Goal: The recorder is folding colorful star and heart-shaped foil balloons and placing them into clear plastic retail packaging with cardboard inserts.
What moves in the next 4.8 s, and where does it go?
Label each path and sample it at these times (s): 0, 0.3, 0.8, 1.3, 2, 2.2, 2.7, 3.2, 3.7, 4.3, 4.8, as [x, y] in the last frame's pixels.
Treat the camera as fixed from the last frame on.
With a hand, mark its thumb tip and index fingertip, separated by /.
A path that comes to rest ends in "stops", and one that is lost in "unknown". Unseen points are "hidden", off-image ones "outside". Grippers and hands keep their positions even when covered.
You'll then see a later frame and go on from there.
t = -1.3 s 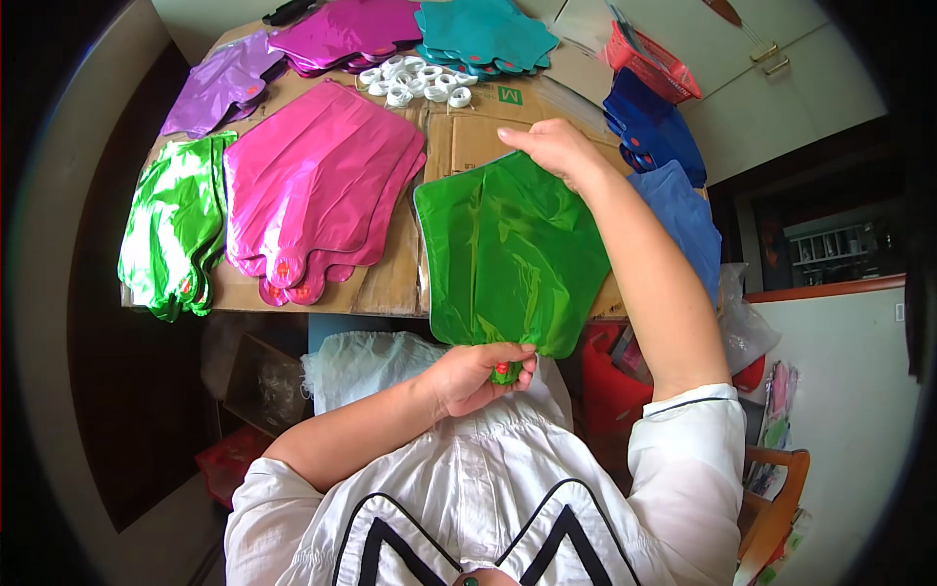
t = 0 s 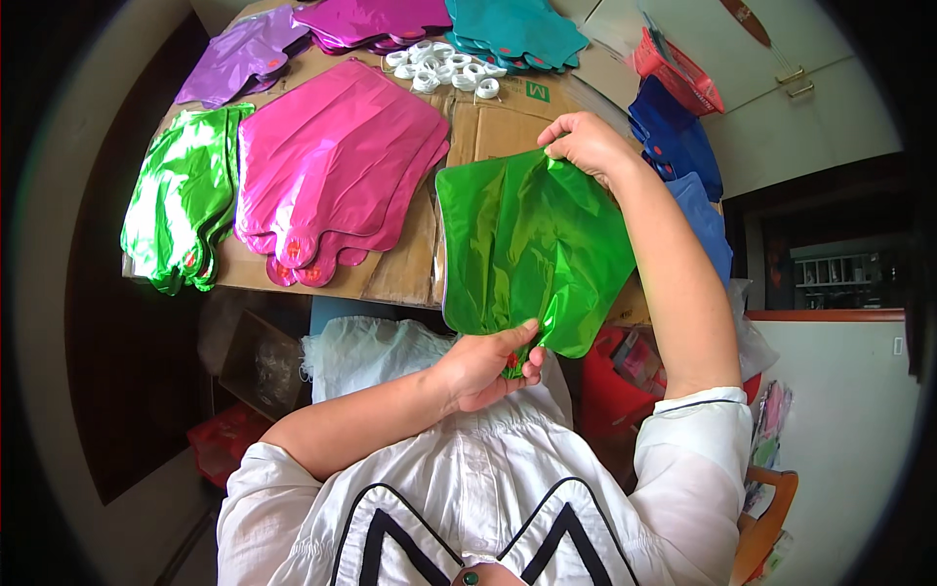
stack of foil star balloons, green front and pink back: [533, 252] [538, 247] [548, 239] [548, 232] [536, 246] [535, 242] [547, 239] stops
right hand: [545, 151]/[541, 141] [550, 119]/[553, 109] [500, 181]/[480, 173] [514, 189]/[491, 179] [476, 212]/[478, 211] [482, 233]/[483, 229] [506, 243]/[508, 234] [547, 252]/[539, 236] [539, 255]/[538, 243] [538, 266]/[534, 255] [537, 270]/[537, 259]

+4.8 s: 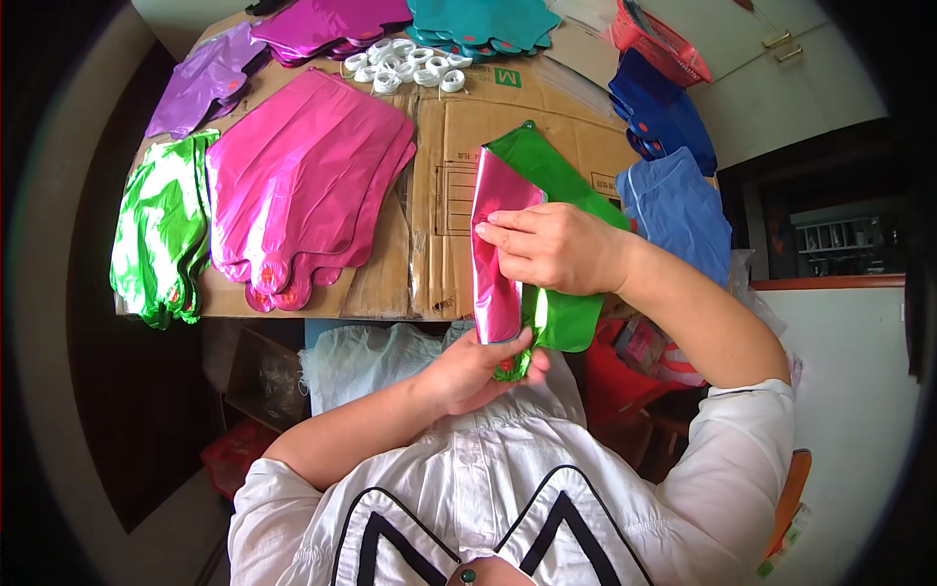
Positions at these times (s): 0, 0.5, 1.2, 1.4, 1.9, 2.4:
stack of foil star balloons, green front and pink back: [534, 237] [531, 238] [531, 238] [533, 239] [540, 250] [545, 219]
left hand: [524, 326]/[538, 336] [475, 273]/[499, 191] [473, 299]/[509, 197] [476, 320]/[510, 199] [482, 290]/[505, 201] [489, 267]/[509, 171]
right hand: [520, 269]/[519, 257] [517, 268]/[520, 261] [532, 293]/[524, 261] [569, 304]/[586, 290] [617, 263]/[584, 263] [576, 256]/[571, 228]

